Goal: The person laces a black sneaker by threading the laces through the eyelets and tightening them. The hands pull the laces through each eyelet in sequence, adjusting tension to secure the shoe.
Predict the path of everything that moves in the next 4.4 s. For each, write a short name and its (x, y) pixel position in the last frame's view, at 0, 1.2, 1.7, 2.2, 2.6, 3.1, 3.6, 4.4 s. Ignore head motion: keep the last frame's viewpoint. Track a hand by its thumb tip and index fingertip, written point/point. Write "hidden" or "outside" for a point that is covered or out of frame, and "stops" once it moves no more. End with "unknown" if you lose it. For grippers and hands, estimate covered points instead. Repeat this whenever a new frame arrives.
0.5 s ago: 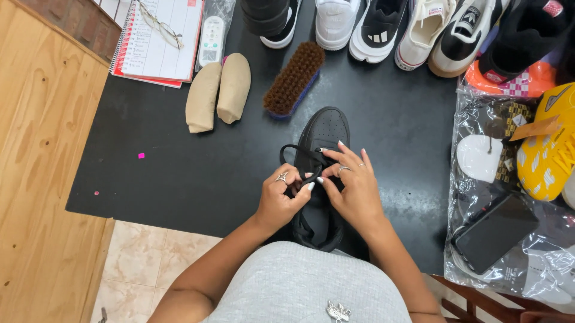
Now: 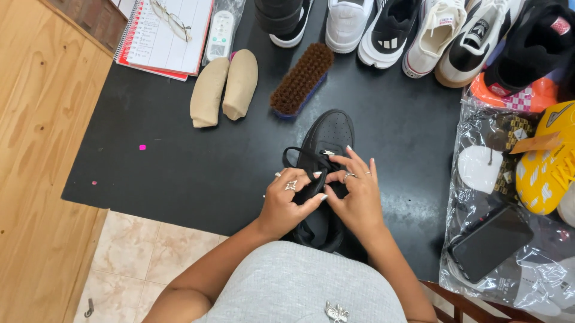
black shoelace: (310, 165) (309, 163) (313, 169) (332, 184) (329, 183) (329, 181) (331, 184) (335, 192)
left hand: (321, 191)/(316, 179) (311, 185)/(312, 176) (313, 194)/(310, 167) (322, 198)/(320, 181) (303, 161)/(289, 176) (293, 161)/(303, 156) (300, 176)/(301, 186) (325, 181)/(316, 167)
right hand: (326, 189)/(327, 185) (324, 182)/(322, 181) (340, 208)/(340, 209) (388, 269)/(385, 267) (390, 264)/(386, 264) (390, 264)/(385, 262) (389, 263)/(385, 260) (392, 258)/(387, 254)

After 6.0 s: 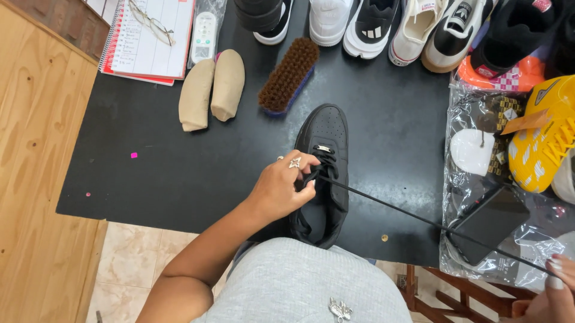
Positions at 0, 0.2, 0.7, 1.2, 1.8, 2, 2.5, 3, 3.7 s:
black shoelace: (386, 204) (385, 201) (359, 185) (337, 175) (334, 173) (335, 173) (336, 170) (334, 172) (332, 174)
left hand: (312, 183)/(314, 169) (313, 185)/(318, 174) (317, 180)/(315, 179) (324, 186)/(326, 183) stops

